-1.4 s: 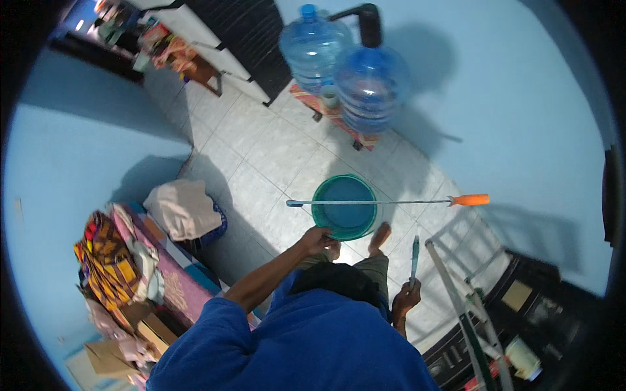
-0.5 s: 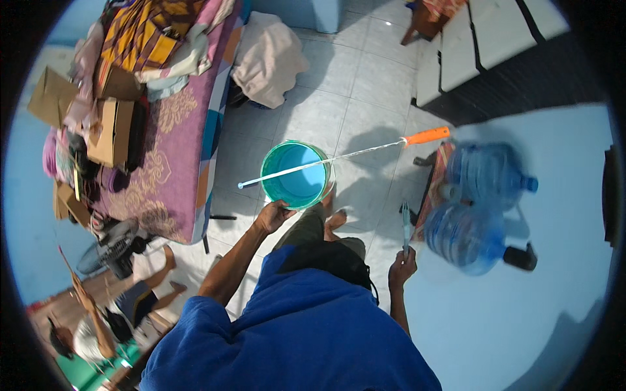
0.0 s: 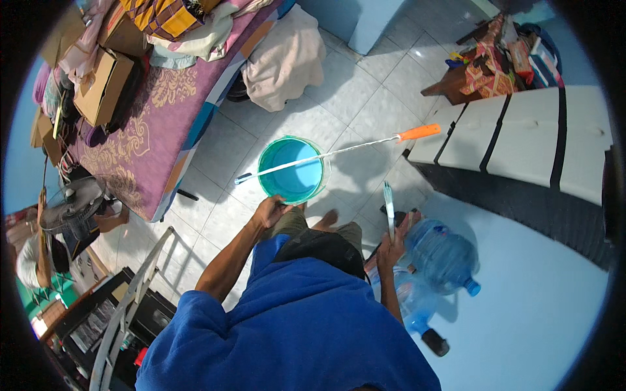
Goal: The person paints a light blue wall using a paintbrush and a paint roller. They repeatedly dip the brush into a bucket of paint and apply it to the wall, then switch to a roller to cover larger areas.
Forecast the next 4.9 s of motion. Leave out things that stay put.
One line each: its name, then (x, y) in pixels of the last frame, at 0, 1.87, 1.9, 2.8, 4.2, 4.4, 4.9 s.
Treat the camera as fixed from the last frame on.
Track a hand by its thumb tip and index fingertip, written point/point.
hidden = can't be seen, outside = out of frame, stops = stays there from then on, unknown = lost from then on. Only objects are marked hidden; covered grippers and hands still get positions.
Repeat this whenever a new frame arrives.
green paint bucket: (291, 170) (441, 17) (441, 16) (415, 29) stops
long paint roller with orange handle: (338, 152) (430, 40) (429, 40) (417, 45) stops
paintbrush with red-tipped handle: (389, 211) (457, 11) (456, 9) (426, 38) (407, 51) (408, 50) (415, 50)
left hand: (284, 198)/(288, 195) (431, 52)/(429, 54) (432, 52)/(429, 54) (412, 59)/(408, 60) (389, 77)/(371, 73) (390, 76)/(371, 74) (387, 80)/(369, 78)
right hand: (386, 236)/(391, 229) (460, 18)/(460, 19) (459, 15)/(459, 17) (428, 40)/(429, 40) (405, 51)/(407, 54) (407, 50)/(408, 53) (418, 50)/(417, 53)

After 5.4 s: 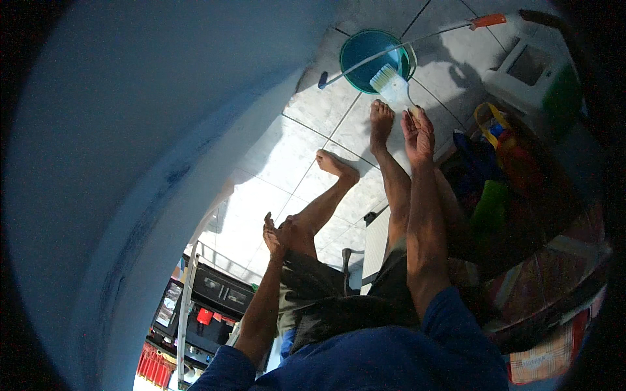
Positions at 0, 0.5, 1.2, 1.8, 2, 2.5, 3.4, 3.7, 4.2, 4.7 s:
paintbrush with red-tipped handle: (397, 94) (410, 115) hidden hidden hidden hidden hidden hidden hidden hidden
left hand: (289, 219)/(268, 214) (260, 256)/(249, 248) (264, 308)/(264, 299) (288, 314)/(287, 303) (299, 318)/(295, 309) (303, 319)/(299, 310) (303, 313)/(300, 303) (299, 313)/(295, 304) (298, 309)/(294, 300) (301, 303)/(298, 295)
right hand: (423, 113)/(414, 108) (442, 134)/(431, 129) unknown

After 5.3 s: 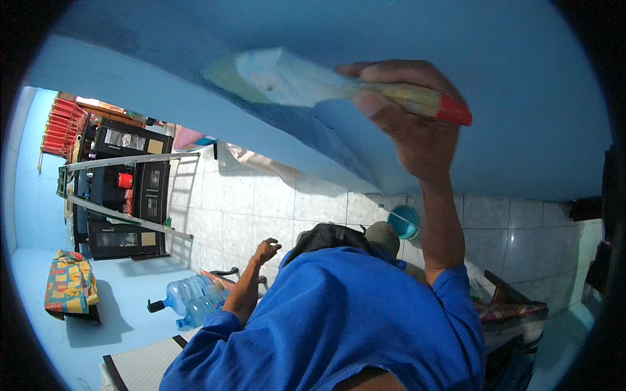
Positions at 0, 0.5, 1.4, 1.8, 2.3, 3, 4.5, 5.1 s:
paintbrush with red-tipped handle: (318, 85) (318, 92) (329, 100) (345, 135) (348, 131) (366, 164) hidden outside
left hand: (281, 247)/(277, 244) (279, 242)/(276, 239) (281, 239)/(279, 235) (282, 242)/(279, 238) (282, 241)/(279, 238) (275, 244)/(273, 241) (274, 231)/(273, 227) (274, 230)/(271, 225)
right hand: (363, 102)/(372, 81) (350, 113)/(355, 93) (352, 118)/(357, 99) (359, 135)/(363, 130) (371, 131)/(373, 130) (381, 165)/(382, 161) unknown

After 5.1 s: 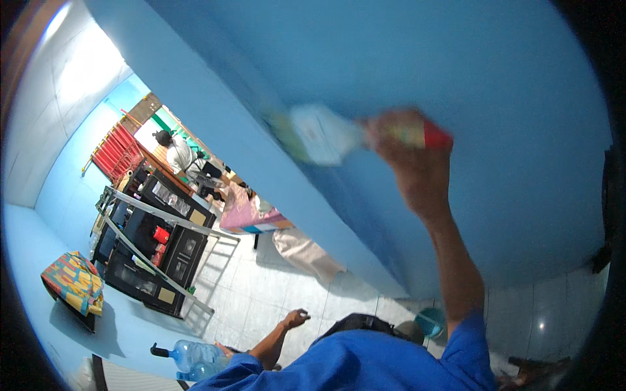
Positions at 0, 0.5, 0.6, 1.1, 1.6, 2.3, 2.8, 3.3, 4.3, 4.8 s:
paintbrush with red-tipped handle: (342, 135) (421, 249) (428, 260) (479, 293) (488, 306) (448, 292) (413, 291) (435, 303) (427, 323) (425, 326)
left hand: (309, 319)/(306, 315) (310, 285)/(310, 283) (308, 272)/(310, 270) (316, 265)/(320, 264) (320, 331)/(319, 330) (340, 328)/(339, 327) (363, 346)/(364, 348) (415, 360)/(410, 360) (461, 364)/(454, 371) (459, 368)/(450, 379)
right hand: (370, 138)/(373, 130) (451, 242)/(453, 239) (457, 252)/(459, 249) (499, 298)/(497, 295) (506, 319)/(503, 317) (474, 284)/(469, 284) (434, 275)/(432, 278) (445, 285)/(444, 289) (430, 322)/(430, 320) (425, 327)/(425, 325)

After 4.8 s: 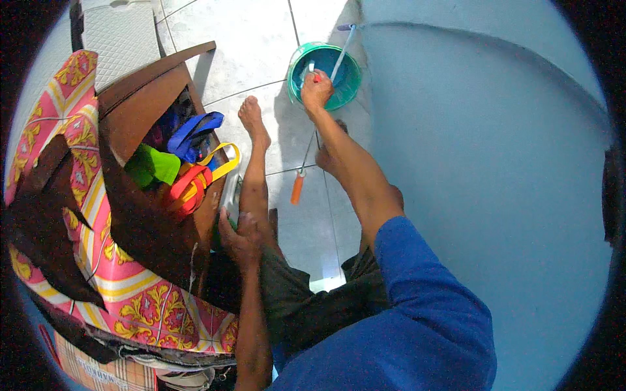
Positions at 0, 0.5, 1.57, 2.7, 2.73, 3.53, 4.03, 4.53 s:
paintbrush with red-tipped handle: (313, 71) (312, 70) (338, 90) hidden hidden hidden hidden hidden
left hand: (250, 215)/(223, 208) (246, 214)/(218, 208) (252, 209)/(225, 201) (222, 356)/(192, 318) (218, 360)/(189, 322) (129, 361)/(82, 280) (127, 286)/(100, 221) (153, 336)/(119, 280)
right hand: (311, 73)/(314, 70) (309, 71)/(313, 68) (363, 107)/(358, 101) unknown

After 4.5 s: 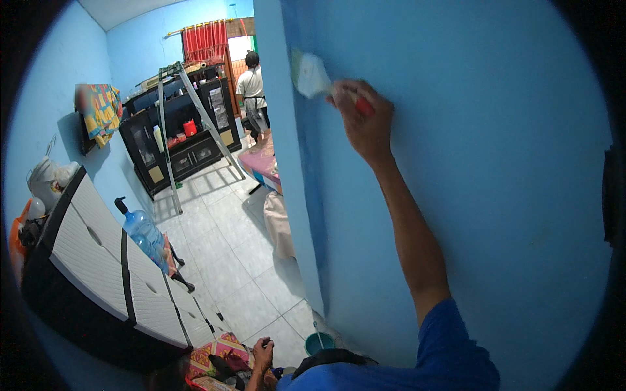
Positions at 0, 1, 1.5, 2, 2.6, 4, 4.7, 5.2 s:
paintbrush with red-tipped handle: (321, 83) (334, 155) (333, 147) (333, 177) hidden (327, 295) (330, 251) (326, 260)
left hand: (272, 343)/(269, 339) (276, 341)/(275, 338) (274, 345)/(273, 342) (276, 346)/(275, 342) (275, 339)/(274, 336) (271, 358)/(269, 355) (270, 360)/(268, 357) (271, 364)/(268, 360)
right hand: (341, 90)/(340, 89) (349, 157)/(349, 155) (346, 164)/(346, 159) (349, 175)/(346, 182) (346, 66)/(346, 77) (331, 294)/(331, 295) (328, 275)/(332, 264) (325, 282)/(327, 271)

